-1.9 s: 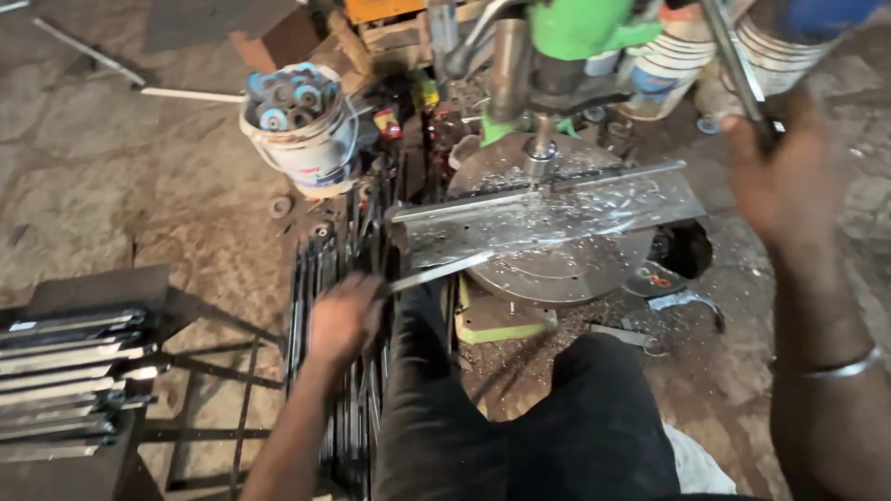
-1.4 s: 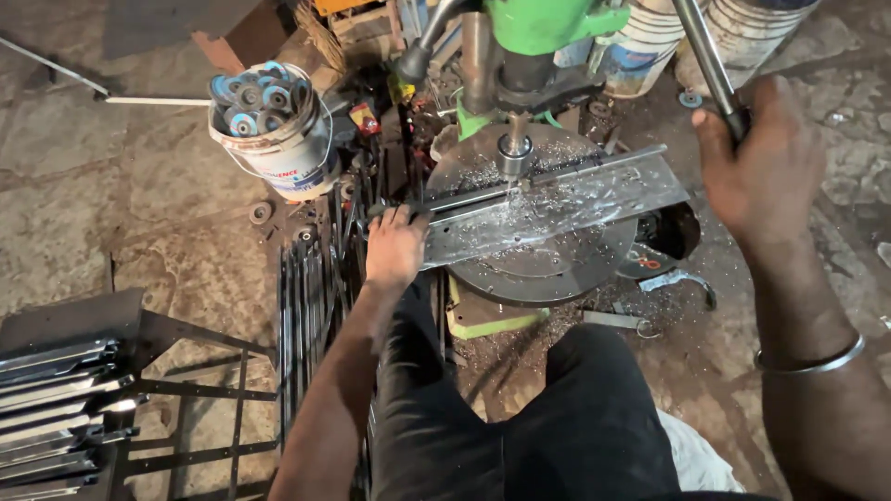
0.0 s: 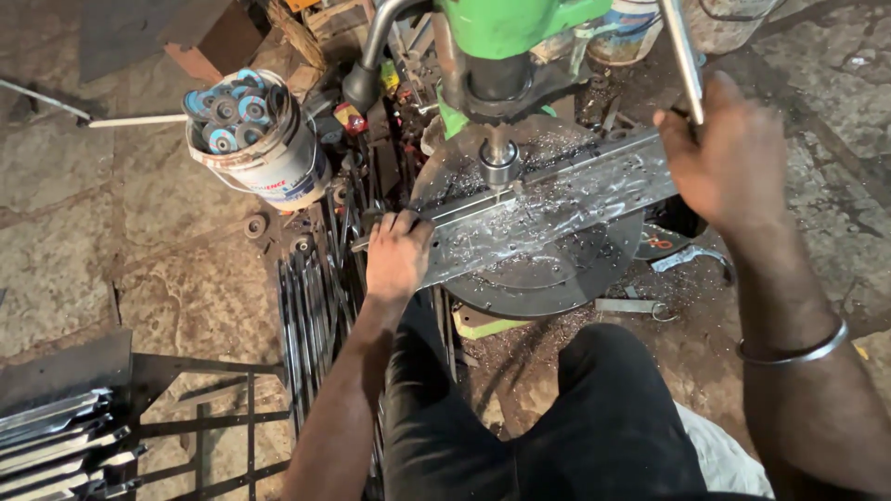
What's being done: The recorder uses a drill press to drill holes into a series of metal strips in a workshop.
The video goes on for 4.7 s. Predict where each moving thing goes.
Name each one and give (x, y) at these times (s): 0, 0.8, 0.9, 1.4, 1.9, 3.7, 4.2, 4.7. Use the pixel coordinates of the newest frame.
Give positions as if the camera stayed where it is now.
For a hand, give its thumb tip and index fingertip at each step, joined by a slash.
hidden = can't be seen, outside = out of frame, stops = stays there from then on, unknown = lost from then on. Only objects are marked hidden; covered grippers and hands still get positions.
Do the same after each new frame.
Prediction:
short shiny metal strip: (450, 216) (449, 215) (449, 210) (450, 214) (453, 221) (462, 228) (471, 230) (469, 237)
steel drill press feed lever with black grip: (684, 63) (686, 62) (688, 63) (675, 61) (812, 59) hidden hidden (732, 68)
left hand: (427, 236)/(429, 228) (428, 239)/(431, 225) (427, 240)/(430, 226) (445, 226)/(427, 190) (444, 234)/(428, 193) (442, 248)/(422, 213) (434, 258)/(427, 242) (432, 262)/(432, 253)
right hand: (663, 115)/(705, 123) (659, 118)/(690, 122) (661, 112)/(692, 120) (652, 108)/(677, 117) (599, 60)/(610, 56) (645, 126)/(660, 117) unknown

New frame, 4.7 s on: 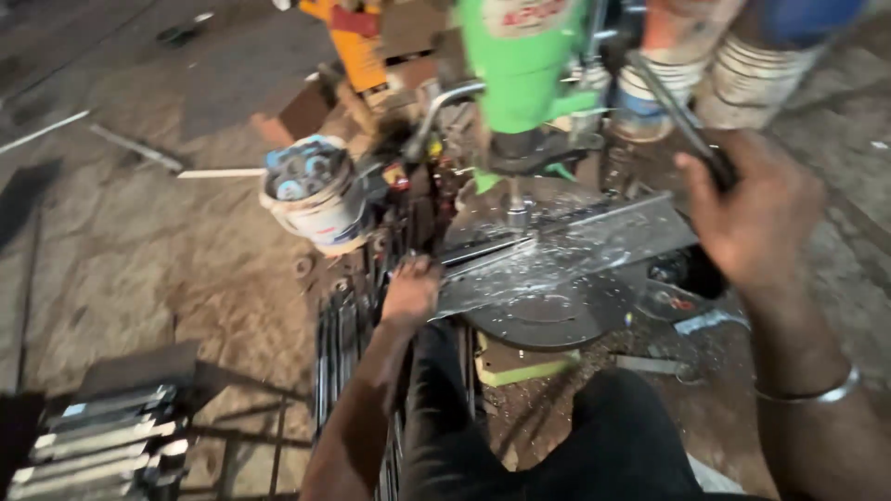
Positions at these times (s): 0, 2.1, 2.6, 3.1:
steel drill press feed lever with black grip: (675, 114) hidden hidden (659, 137)
left hand: (442, 280)/(443, 272) (471, 265)/(443, 253) (472, 261)/(435, 252) (459, 265)/(424, 251)

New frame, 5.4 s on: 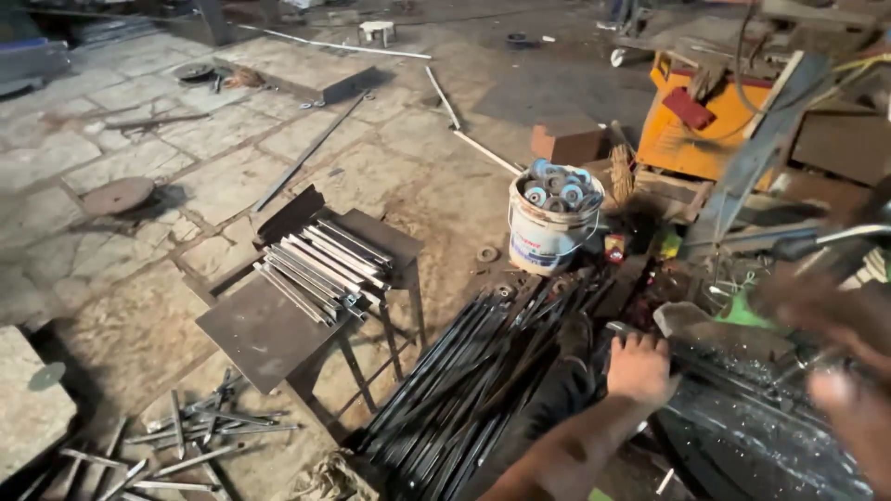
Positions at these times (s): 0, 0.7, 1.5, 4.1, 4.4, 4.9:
short shiny metal strip: (713, 381) (691, 366) (694, 374) (689, 373) (693, 371) (684, 369)
left hand: (674, 378)/(652, 345) (667, 366)/(645, 342) (665, 368)/(643, 348) (656, 377)/(649, 359) (668, 373)/(656, 351) (659, 376)/(651, 352)

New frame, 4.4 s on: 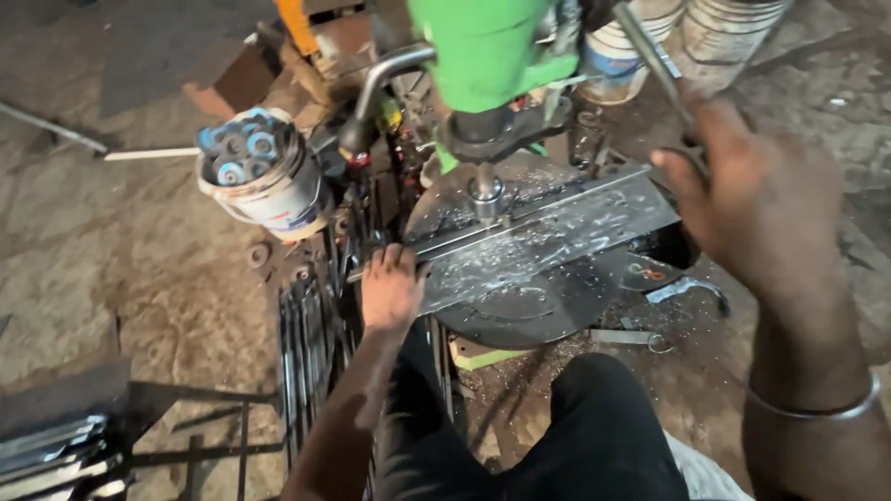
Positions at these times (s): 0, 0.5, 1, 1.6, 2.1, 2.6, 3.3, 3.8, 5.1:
steel drill press feed lever with black grip: (660, 72) (652, 64) (648, 59) (637, 63) (660, 79) (666, 86) (666, 95) (663, 90) (659, 101)
right hand: (656, 160)/(693, 99) (651, 152)/(684, 73) (643, 152)/(674, 74) (638, 149)/(673, 73) (654, 148)/(689, 132) (653, 147)/(686, 129) (650, 148)/(686, 134) (647, 146)/(687, 135) (656, 162)/(679, 166)

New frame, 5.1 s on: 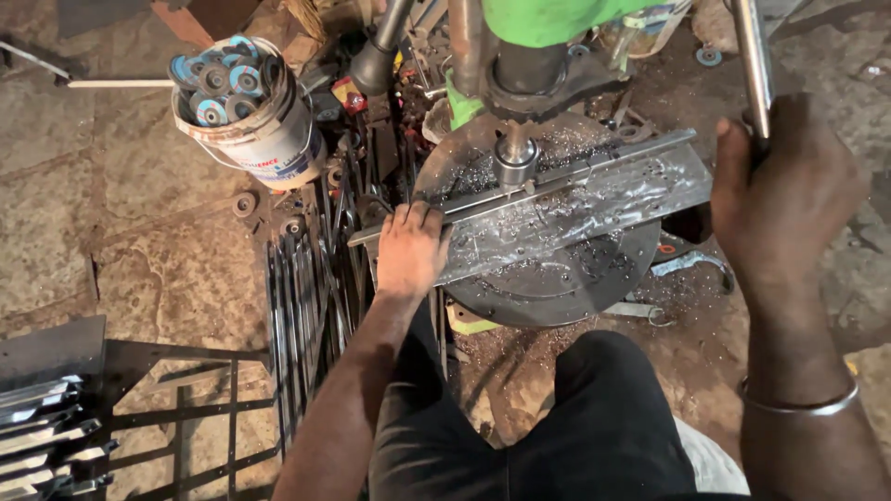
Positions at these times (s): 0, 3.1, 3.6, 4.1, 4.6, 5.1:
short shiny metal strip: (465, 212) (492, 205) (486, 220) (479, 223) (514, 222) (498, 262)
steel drill press feed lever with black grip: (753, 63) hidden (775, 57) (765, 55) (759, 42) (751, 51)
left hand: (450, 227)/(434, 212) (457, 228)/(454, 214) (491, 235)/(464, 210) (448, 239)/(444, 225) (498, 258)/(483, 238) (504, 300)/(496, 280)
right hand: (733, 140)/(763, 148) (696, 120)/(708, 123) (765, 128)/(811, 107) (746, 140)/(796, 113) (751, 125)/(798, 106) (736, 135)/(780, 113)

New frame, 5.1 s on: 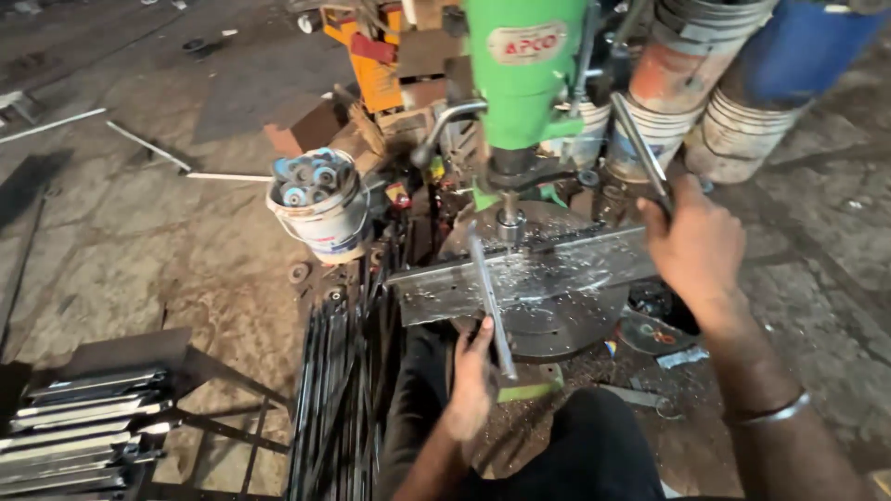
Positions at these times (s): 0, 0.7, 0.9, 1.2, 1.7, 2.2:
short shiny metal strip: (490, 302) (468, 287) (474, 279) (482, 275) stops
steel drill press feed lever with black grip: (643, 153) (661, 158) (659, 157) (668, 161) (670, 169) (680, 157)
left hand: (490, 328)/(489, 321) (495, 299)/(493, 293) (468, 283)/(461, 274) stops
right hand: (642, 203)/(670, 192) (661, 207)/(692, 203) (661, 204)/(689, 198) (668, 214)/(697, 201) (663, 214)/(696, 216) (666, 205)/(703, 190)

